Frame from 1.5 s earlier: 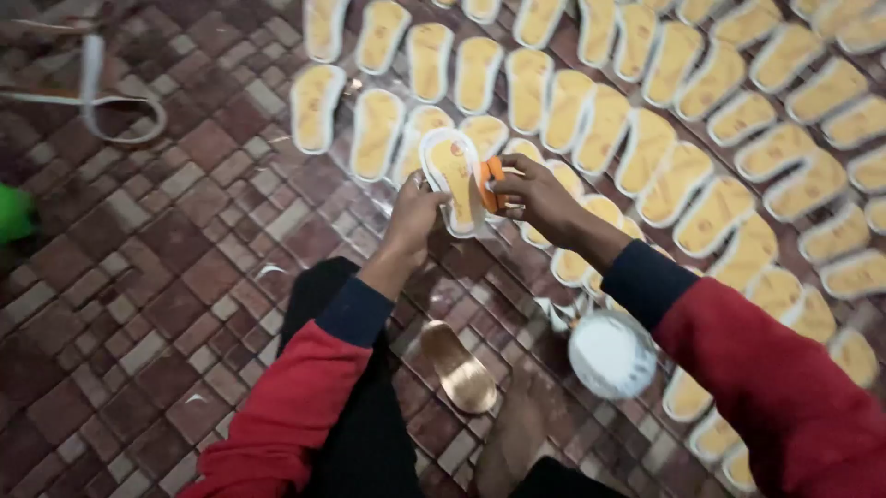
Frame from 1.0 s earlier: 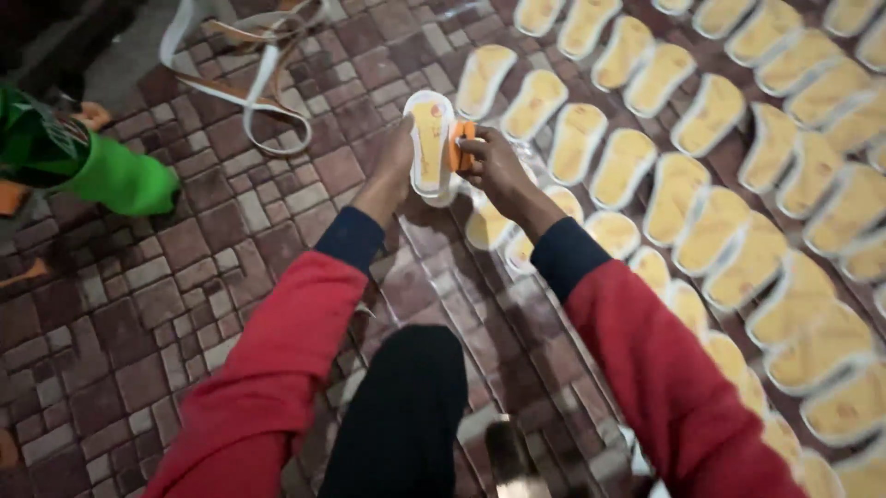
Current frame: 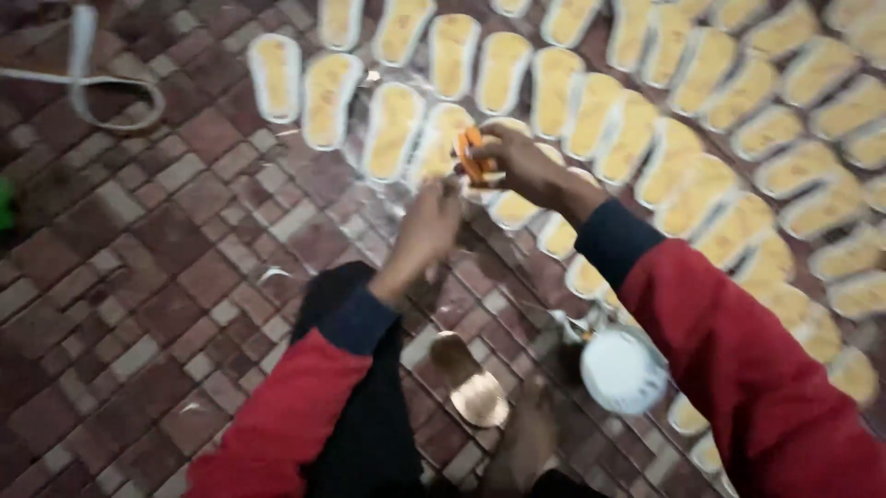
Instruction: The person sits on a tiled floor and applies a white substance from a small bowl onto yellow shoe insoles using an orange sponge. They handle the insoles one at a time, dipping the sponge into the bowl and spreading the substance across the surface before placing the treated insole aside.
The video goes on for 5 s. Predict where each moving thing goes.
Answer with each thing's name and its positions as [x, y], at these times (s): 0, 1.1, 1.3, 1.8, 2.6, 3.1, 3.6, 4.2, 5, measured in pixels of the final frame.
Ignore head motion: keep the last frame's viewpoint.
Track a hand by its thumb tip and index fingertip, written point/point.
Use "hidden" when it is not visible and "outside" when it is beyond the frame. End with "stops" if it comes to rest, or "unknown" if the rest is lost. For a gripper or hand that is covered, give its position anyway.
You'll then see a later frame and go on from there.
yellow insole with white rim and gold back: [468, 379] [536, 299] [538, 304] [550, 311] [583, 297] [586, 298] [589, 299] [583, 288] [574, 320]
bright orange sponge: [473, 155] [630, 363] [616, 364] [695, 377] [633, 357] [601, 383] [663, 308] [608, 370] [640, 304]
left hand: [461, 195]/[457, 186] [552, 290]/[545, 277] [556, 296]/[552, 281] [569, 313]/[566, 296] [581, 319]/[580, 285] [584, 321]/[581, 286] [580, 336]/[586, 288] [581, 328]/[578, 283] [602, 319]/[590, 293]
right hand: [461, 151]/[464, 129] [627, 377]/[626, 348] [619, 379]/[614, 354] [688, 392]/[689, 363] [632, 376]/[626, 340] [602, 399]/[594, 367] [659, 319]/[665, 289] [608, 385]/[600, 351] [636, 318]/[638, 285]

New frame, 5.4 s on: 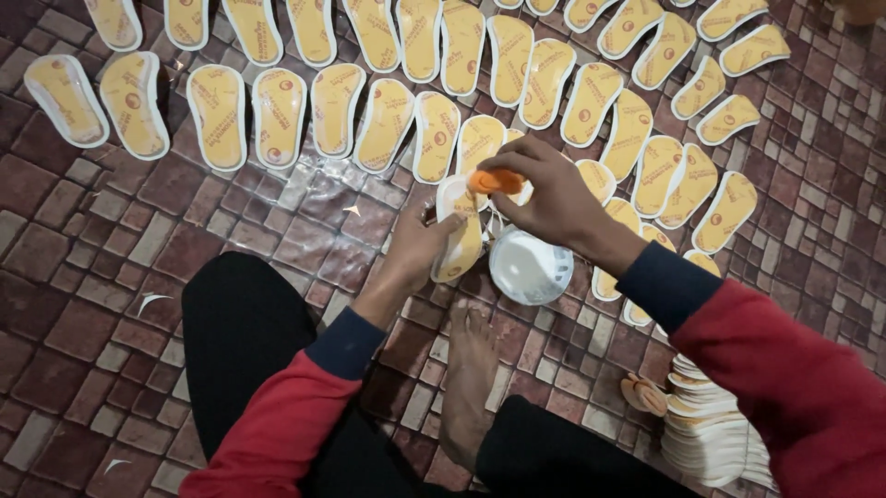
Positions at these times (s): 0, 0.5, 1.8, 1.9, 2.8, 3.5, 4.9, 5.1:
yellow insole with white rim and gold back: [458, 228] [432, 207] [435, 155] [424, 183] [430, 201] [434, 204] [431, 198] [422, 190]
bright orange sponge: [493, 181] [495, 228] [497, 190] [502, 184] [471, 212] [471, 177] [486, 181] [464, 181]
left hand: [465, 210]/[455, 192] [417, 187]/[408, 173] [438, 195]/[415, 164] [428, 182]/[400, 157] [427, 187]/[424, 175] [425, 189]/[430, 175] [416, 185]/[419, 172] [413, 169]/[413, 154]
right hand: [492, 195]/[480, 164] [497, 242]/[487, 213] [494, 205]/[491, 170] [496, 198]/[495, 165] [468, 230]/[451, 207] [470, 197]/[452, 161] [493, 194]/[476, 168] [471, 172]/[447, 164]

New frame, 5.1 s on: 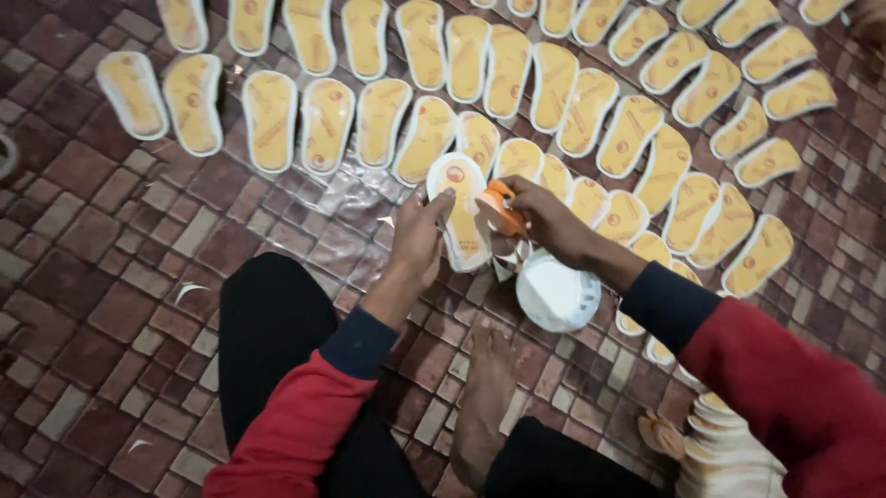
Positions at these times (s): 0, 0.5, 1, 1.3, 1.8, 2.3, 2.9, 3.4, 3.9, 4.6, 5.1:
yellow insole with white rim and gold back: [460, 212] [350, 151] [138, 26] outside outside [119, 11] stops
bright orange sponge: [501, 206] [383, 131] outside outside outside [380, 61] [493, 154] [519, 165] [605, 228] [627, 425] [616, 445]
left hand: [453, 190]/[452, 175] [337, 162]/[309, 134] [122, 29]/outside outside outside [353, 115]/[354, 112] [399, 185]/[401, 185] [466, 197]/[473, 189] [549, 218]/[554, 214] [558, 405]/[553, 397] [545, 408]/[523, 409]
right hand: [510, 199]/[485, 187] [389, 128]/[381, 116] outside outside outside [378, 65]/[382, 52] [483, 165]/[491, 139] [515, 179]/[520, 155] [593, 237]/[604, 212] [619, 410]/[650, 379] [607, 428]/[644, 399]

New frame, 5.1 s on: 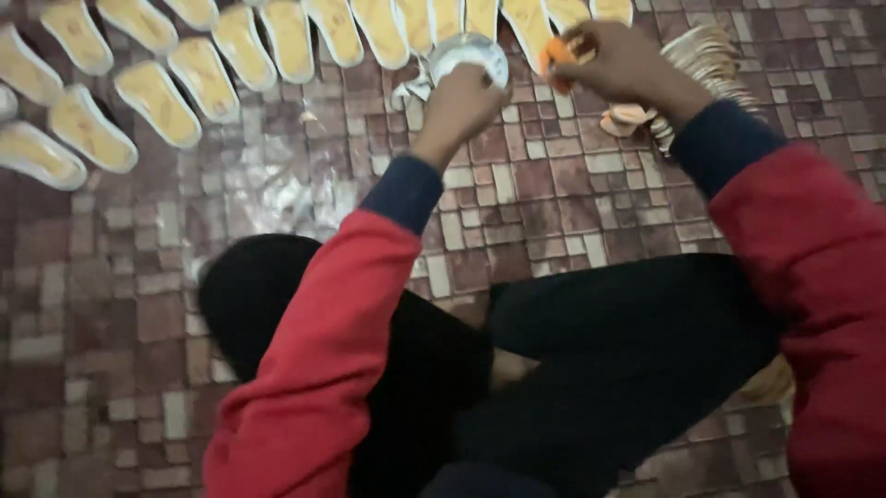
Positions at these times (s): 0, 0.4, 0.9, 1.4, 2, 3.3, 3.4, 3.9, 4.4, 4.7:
bright orange sponge: [558, 64] [518, 97] [539, 151] [526, 144] hidden [540, 174] [544, 176] [556, 193] stops
small metal bowl: [468, 64] [468, 64] [468, 64] [468, 64] [476, 122] [496, 197] [496, 198] stops
left hand: [500, 94]/[484, 105] [434, 145]/[438, 134] [480, 139]/[481, 131] [461, 139]/[459, 131] [447, 132]/[445, 130] [470, 162]/[468, 150] [467, 166]/[468, 150] [470, 162]/[466, 154] [475, 154]/[472, 146] [476, 156]/[474, 148]
right hand: [551, 72]/[565, 40] [523, 101]/[541, 76] [540, 150]/[549, 140] [496, 80]/[512, 71] [505, 138]/[513, 132] [541, 188]/[528, 162] [547, 187]/[541, 164] [563, 184]/[570, 187] [627, 127]/[632, 100] [635, 131]/[645, 109]

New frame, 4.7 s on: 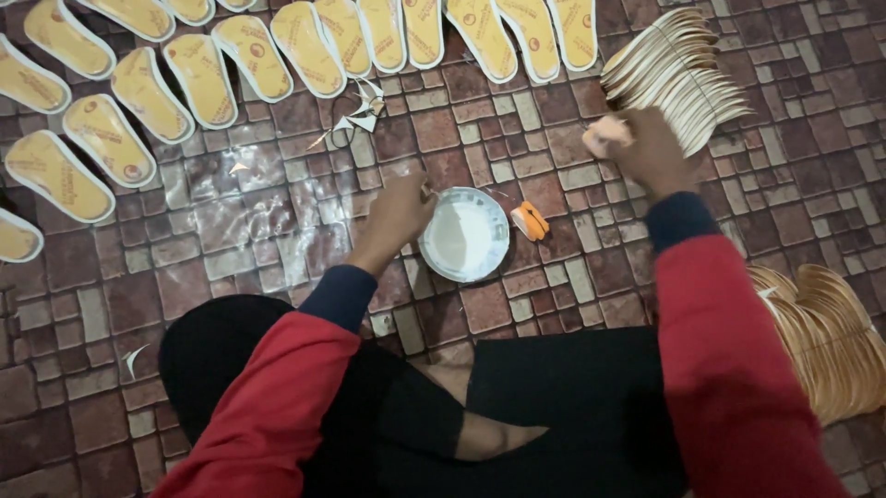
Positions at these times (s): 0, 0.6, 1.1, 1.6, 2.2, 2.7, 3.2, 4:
pale orange sponge pieces: [606, 136] [800, 118] [800, 118] [800, 118] [800, 118] [800, 118] [800, 118] hidden
stack of yellow and white insoles: [674, 77] [674, 77] [674, 77] [681, 82] [633, 143] [628, 107] [424, 168] [303, 311]
yellow insole with white rim: hidden hidden hidden hidden hidden hidden [399, 156] [275, 296]
left hand: [432, 198]/[430, 186] [469, 188]/[466, 177] [652, 54]/[636, 46] [647, 69]/[621, 38] [609, 143]/[580, 114] [617, 130]/[580, 87] [409, 174]/[325, 137] [293, 308]/[223, 272]
right hand: [610, 143]/[619, 116] [717, 136]/[751, 129] [716, 109]/[737, 134] [676, 104]/[705, 132] [636, 151]/[668, 152] [627, 159]/[628, 139] [461, 197]/[449, 185] [326, 294]/[316, 270]

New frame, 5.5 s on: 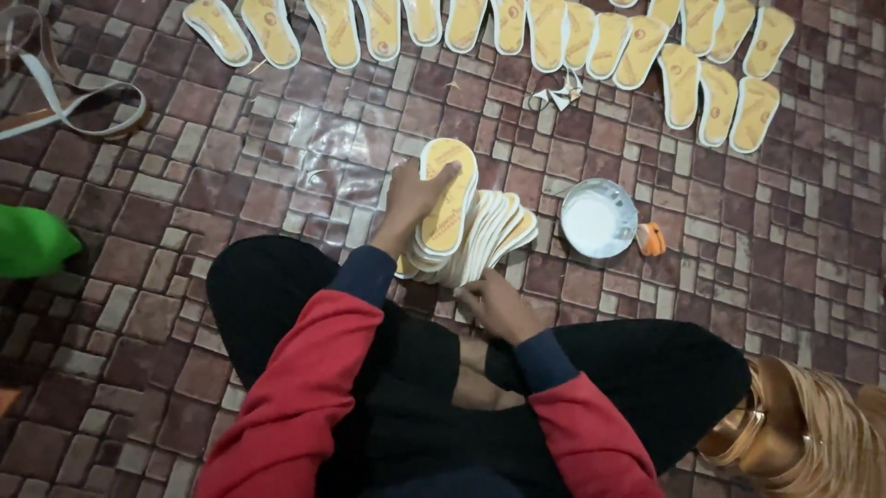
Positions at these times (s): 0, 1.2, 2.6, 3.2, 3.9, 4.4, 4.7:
bright orange sponge: [651, 239] [651, 239] [644, 241] [618, 210] [666, 226] [611, 179] [571, 218]
stack of yellow and white insoles: [465, 228] [480, 215] [463, 223] stops
yellow insole with white rim: [446, 196] [462, 199] [514, 177] [518, 199] [530, 191] [547, 185] [546, 172]
white trimming scraps: [556, 94] [550, 98] [773, 242] stops
left hand: [469, 169]/[438, 171] [477, 168]/[442, 161] [536, 162]/[518, 141] [533, 195]/[511, 168] [540, 195]/[525, 172] [543, 198]/[540, 170] [540, 188]/[535, 156]
right hand: [458, 291]/[460, 296] [538, 102]/[551, 91] [627, 246]/[652, 234] [606, 218]/[615, 197] [660, 238]/[665, 217] [590, 194]/[614, 160] [562, 232]/[564, 204]

